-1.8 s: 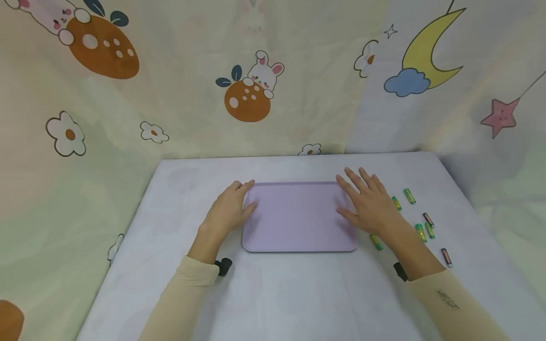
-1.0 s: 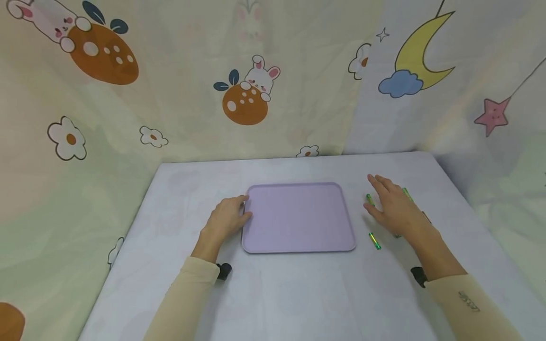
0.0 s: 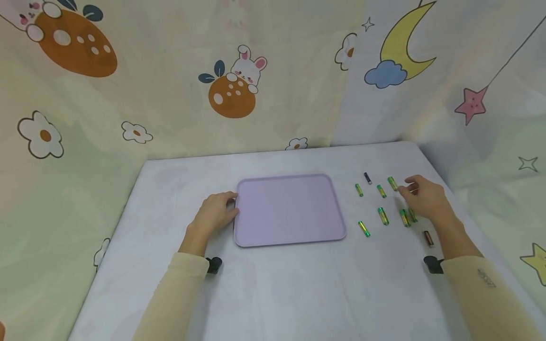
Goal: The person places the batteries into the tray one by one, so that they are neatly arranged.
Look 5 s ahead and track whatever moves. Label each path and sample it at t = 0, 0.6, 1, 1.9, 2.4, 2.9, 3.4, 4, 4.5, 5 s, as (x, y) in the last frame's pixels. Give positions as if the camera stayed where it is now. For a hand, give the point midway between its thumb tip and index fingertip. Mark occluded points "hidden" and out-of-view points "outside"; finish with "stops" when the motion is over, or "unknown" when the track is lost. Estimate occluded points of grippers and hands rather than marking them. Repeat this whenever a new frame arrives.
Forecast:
green and gold battery: (392, 184) (391, 183) (392, 180) (326, 192) (292, 199) (273, 212) (255, 218) (239, 225) stops
right hand: (407, 185) (399, 180) (397, 179) (329, 190) (293, 199) (275, 212) (256, 218) (251, 218) (271, 219) (303, 216)

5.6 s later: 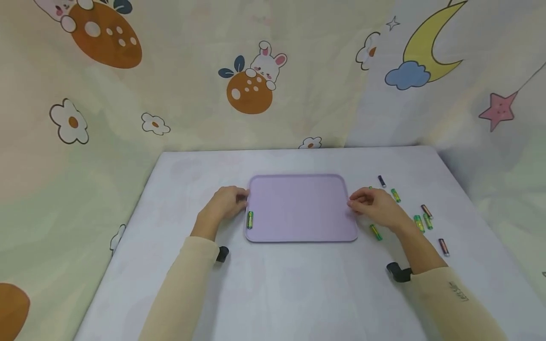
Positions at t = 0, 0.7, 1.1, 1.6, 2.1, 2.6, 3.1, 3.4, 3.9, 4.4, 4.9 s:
green and gold battery: (397, 220) (397, 220) (397, 220) (396, 220) (394, 219) (378, 209) (342, 203) (322, 206) (296, 211) (271, 217) (255, 220)
right hand: (354, 204) (390, 205) (396, 208) (399, 218) (397, 215) (380, 206) (344, 197) (324, 201) (297, 207) (271, 213) (261, 214)

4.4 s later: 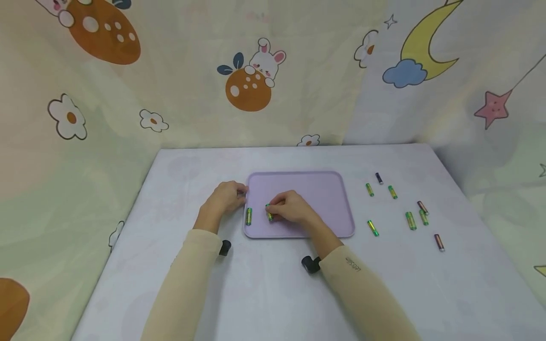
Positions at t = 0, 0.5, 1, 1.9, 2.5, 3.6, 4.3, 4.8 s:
green and gold battery: (270, 213) (254, 216) stops
right hand: (270, 210) (260, 211) (263, 211) (298, 207) (336, 204) (404, 206) (420, 219) (409, 219)

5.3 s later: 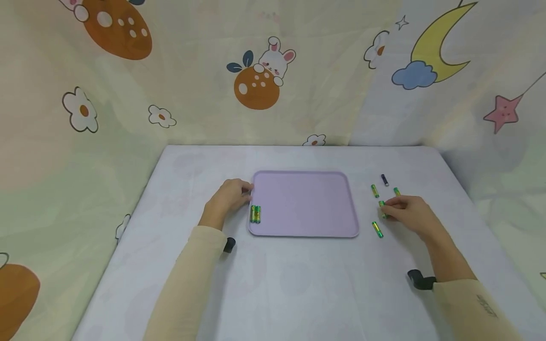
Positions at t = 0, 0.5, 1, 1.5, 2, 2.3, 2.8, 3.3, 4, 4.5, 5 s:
green and gold battery: (383, 209) (343, 204) (313, 206) (283, 212) (263, 215) stops
right hand: (385, 208) (346, 202) (316, 205) (285, 211) (279, 211) (289, 212) (313, 215) (336, 214) (368, 211) (383, 217) (401, 217)

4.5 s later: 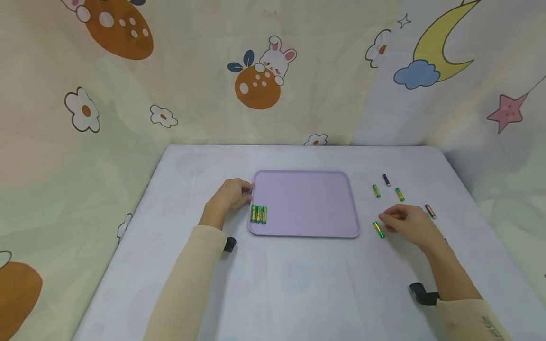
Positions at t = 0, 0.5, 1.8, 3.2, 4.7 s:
green and gold battery: hidden hidden (422, 217) (317, 202) (268, 214)
right hand: (384, 217) (403, 218) (429, 221) (320, 201) (294, 210)

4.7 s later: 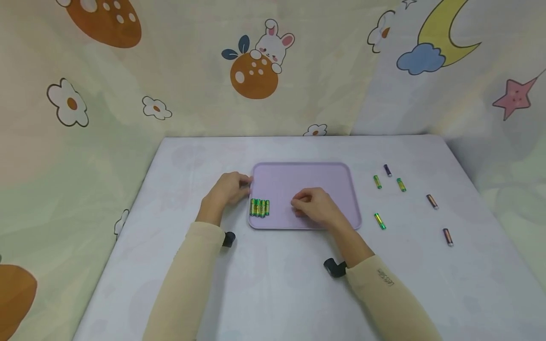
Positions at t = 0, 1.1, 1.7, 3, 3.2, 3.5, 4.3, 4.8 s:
slim green and gold battery: (377, 182) hidden hidden (376, 180) (376, 180) (375, 180) (326, 185) (290, 199)
right hand: (294, 203) (349, 183) (375, 176) (381, 181) (382, 182) (381, 182) (330, 186) (293, 200)

